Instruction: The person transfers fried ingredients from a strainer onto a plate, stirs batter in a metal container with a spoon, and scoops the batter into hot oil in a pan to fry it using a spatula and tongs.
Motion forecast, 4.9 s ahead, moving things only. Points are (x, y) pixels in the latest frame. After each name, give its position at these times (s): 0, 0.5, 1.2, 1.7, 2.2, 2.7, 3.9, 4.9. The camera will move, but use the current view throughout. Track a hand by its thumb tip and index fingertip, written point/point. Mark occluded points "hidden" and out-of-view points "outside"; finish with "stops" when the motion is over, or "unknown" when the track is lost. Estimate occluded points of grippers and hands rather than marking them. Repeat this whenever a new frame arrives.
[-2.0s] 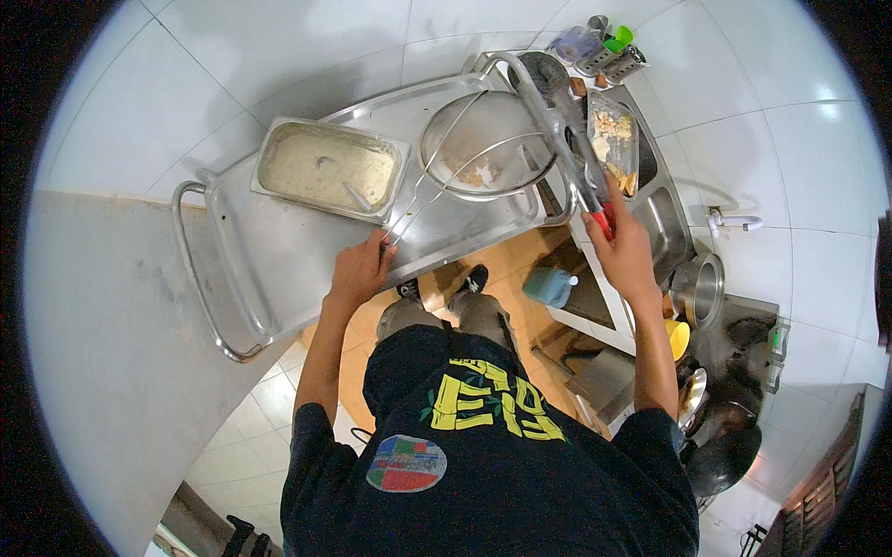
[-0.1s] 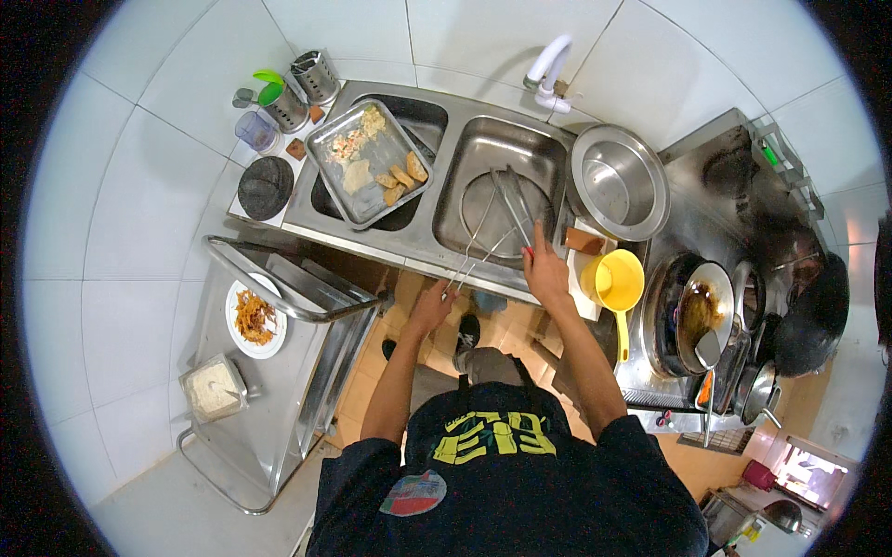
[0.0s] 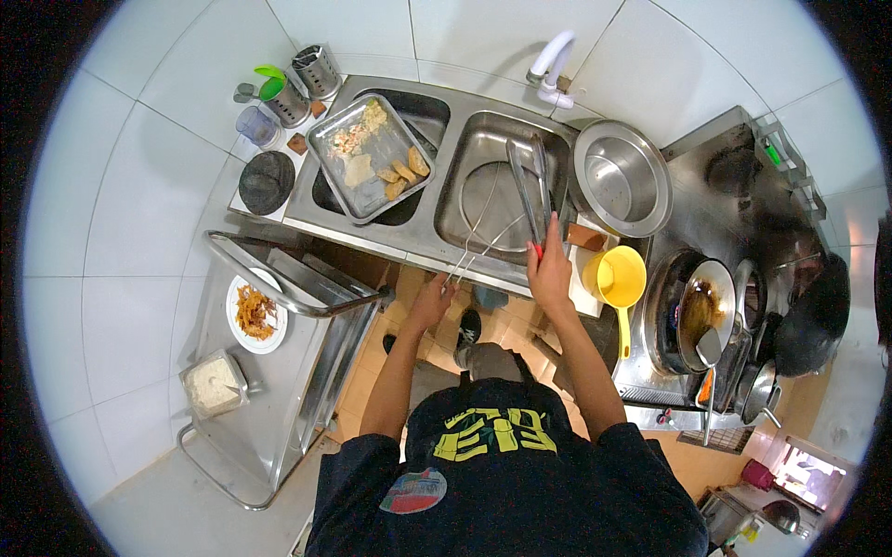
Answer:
metal tongs with red grips: (532, 195) (536, 225) (514, 222) (532, 216) (528, 230) (532, 205) (543, 174) (515, 201)
right hand: (527, 247)/(551, 215) (535, 271)/(552, 245) (535, 262)/(546, 231) (534, 255)/(552, 225) (535, 274)/(549, 249) (540, 232)/(550, 214) (538, 225)/(558, 198) (533, 229)/(547, 203)

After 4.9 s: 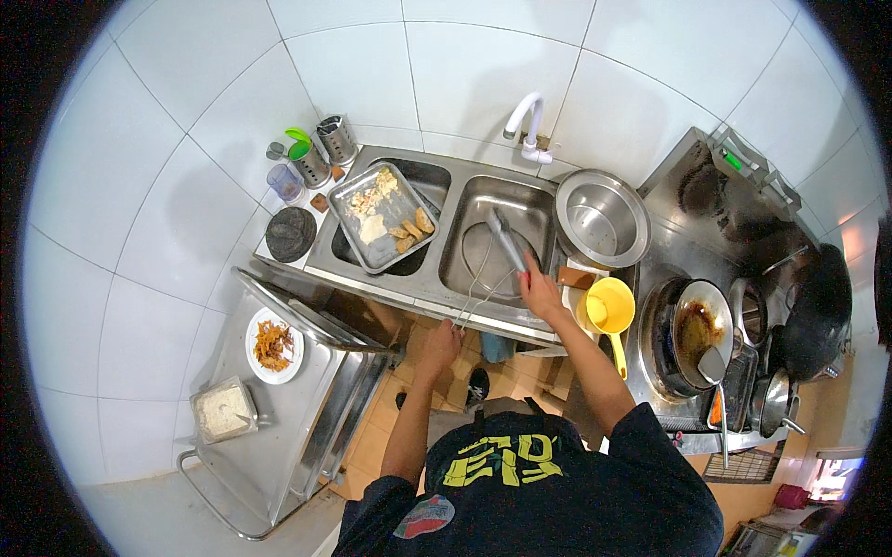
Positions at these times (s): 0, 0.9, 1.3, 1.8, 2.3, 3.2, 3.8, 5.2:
wire mesh strainer: (499, 262) (493, 256) (492, 248) (501, 255) (484, 248) (476, 236) (492, 241) (313, 373)
metal tongs with red grips: (509, 245) (526, 217) (534, 272) (530, 232) (506, 282) (522, 267) (539, 285) (409, 398)
left hand: (457, 326)/(450, 327) (454, 331)/(448, 325) (455, 329)/(446, 327) (455, 331)/(446, 325) (451, 329)/(443, 325) (446, 323)/(439, 323) (459, 325)/(450, 329) (335, 476)/(332, 468)
right hand: (526, 268)/(537, 244) (526, 263)/(535, 241) (531, 310)/(542, 286) (538, 255)/(544, 241) (524, 317)/(533, 292) (532, 303)/(538, 279) (544, 321)/(558, 299) (420, 391)/(392, 390)

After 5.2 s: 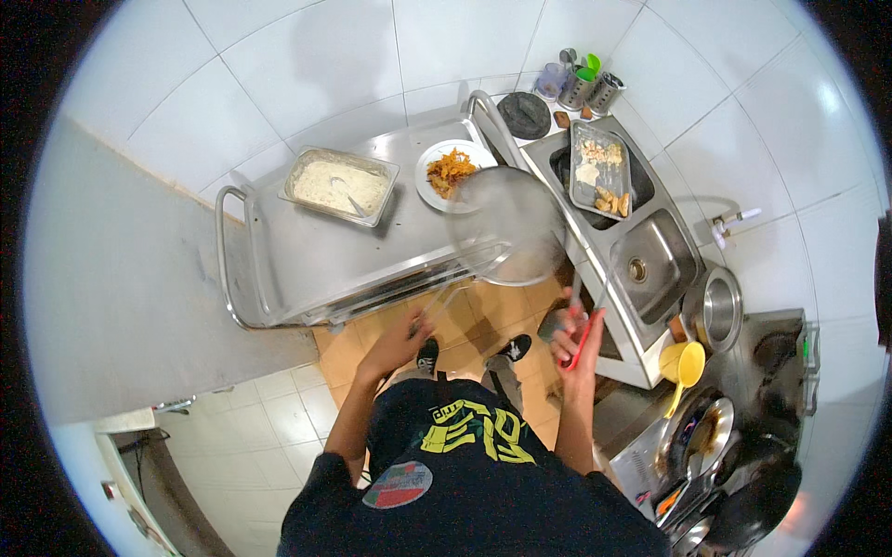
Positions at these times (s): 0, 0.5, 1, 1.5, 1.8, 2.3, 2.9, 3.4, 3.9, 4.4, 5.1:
wire mesh strainer: (505, 227) (462, 248) (629, 381) (681, 444) (713, 453) (713, 485) (696, 538) (687, 536) stops
metal tongs with red grips: (585, 309) (540, 346) (616, 489) (632, 538) (654, 545) (689, 552) outside outside (687, 556) (690, 556) (666, 531)
left hand: (431, 326)/(425, 317) (382, 343)/(372, 343) (517, 413)/(534, 397) (600, 483)/(595, 477) (643, 492)/(641, 487) (648, 531)/(646, 528) outside outside outside/(655, 554) outside/(657, 554) (626, 542)/(625, 534)
right hand: (605, 310)/(573, 294) (539, 367)/(514, 373) (595, 506)/(582, 498) (614, 549)/(607, 540) (638, 555)/(631, 547) outside/(670, 556) outside outside outside outside (648, 547)/(647, 541)

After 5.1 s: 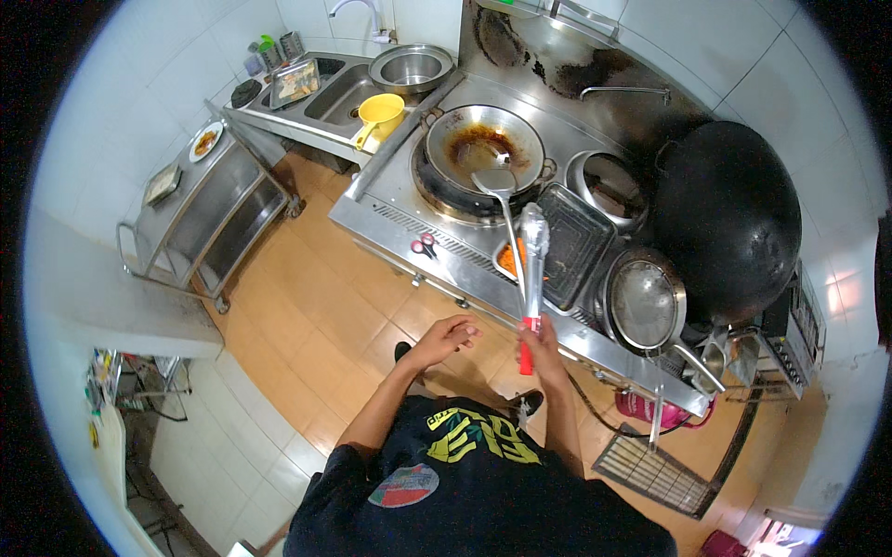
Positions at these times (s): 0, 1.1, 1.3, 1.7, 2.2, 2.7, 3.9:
metal tongs with red grips: (532, 281) (412, 204) (398, 189) (394, 165) (380, 154) (385, 148) (398, 153)
long metal spatula: (510, 227) (512, 232) (513, 237) (519, 212) (478, 197) stops
left hand: (468, 326)/(475, 322) (405, 243)/(403, 249) (399, 229)/(395, 234) (386, 202)/(385, 205) (368, 188)/(371, 192) (371, 181)/(373, 184) (381, 187)/(380, 188)
right hand: (520, 323)/(521, 318) (516, 325)/(537, 308) (522, 329)/(537, 312) (512, 296)/(524, 270) (466, 244)/(481, 235) stops

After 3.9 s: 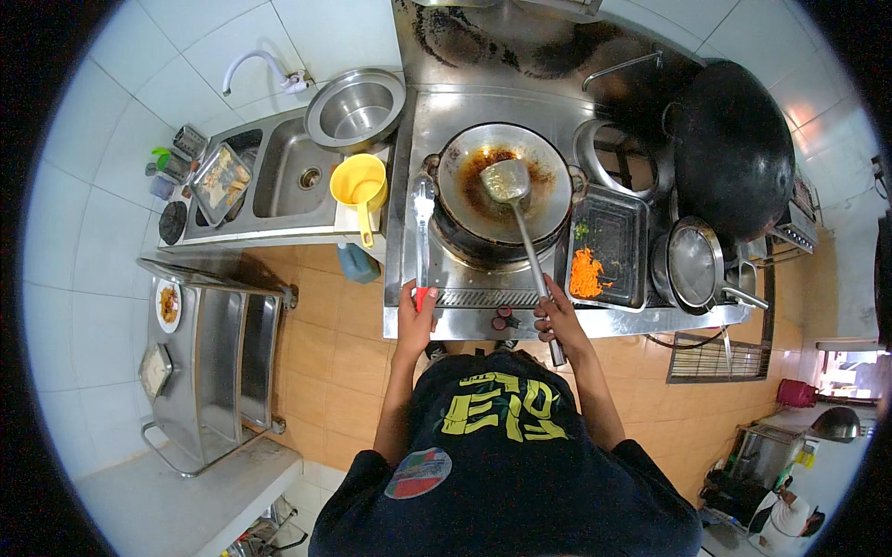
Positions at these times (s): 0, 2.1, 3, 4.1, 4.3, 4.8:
metal tongs with red grips: (422, 238) (429, 238) (432, 235) (431, 239) (433, 240) (444, 232)
long metal spatula: (527, 244) (558, 216) (521, 243) (542, 242) (519, 254) (551, 215)
left hand: (433, 290)/(423, 284) (421, 281)/(409, 270) (424, 280)/(412, 270) (424, 284)/(409, 271) (424, 284)/(412, 272) (431, 276)/(415, 261)
right hand: (544, 299)/(548, 276) (557, 289)/(568, 263) (544, 301)/(541, 279) (557, 305)/(560, 278) (548, 316)/(545, 291) (568, 309)/(575, 274)

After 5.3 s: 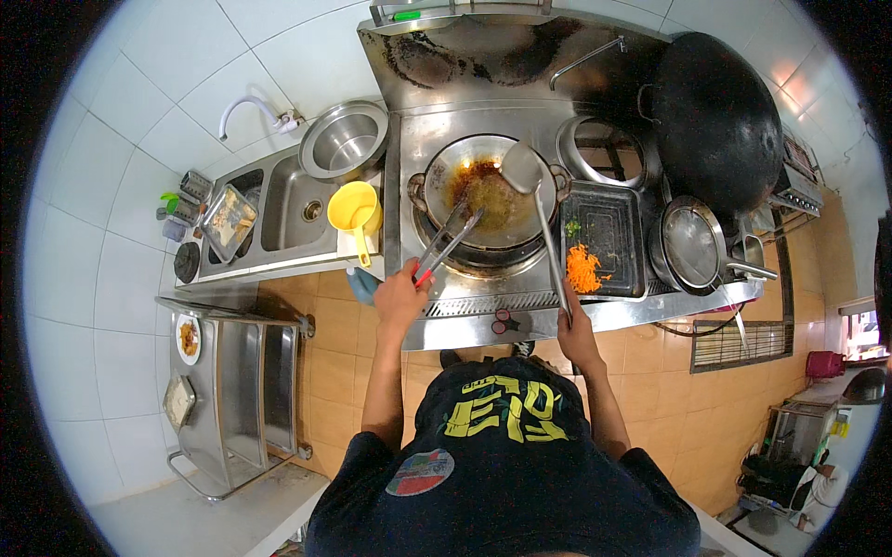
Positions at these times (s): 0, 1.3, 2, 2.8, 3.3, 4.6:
metal tongs with red grips: (447, 244) (430, 276) (442, 269) (450, 255) (312, 366) (192, 446)
long metal spatula: (545, 230) (558, 258) (558, 257) (565, 267) (565, 267) hidden
left hand: (430, 281)/(413, 264) (416, 313)/(398, 294) (430, 306)/(415, 291) (451, 309)/(435, 299) (343, 409)/(333, 402) (206, 453)/(209, 457)
right hand: (564, 311)/(566, 279) (609, 323)/(614, 309) (595, 314)/(600, 296) (526, 305)/(520, 291) (333, 403)/(332, 403) (198, 396)/(200, 391)

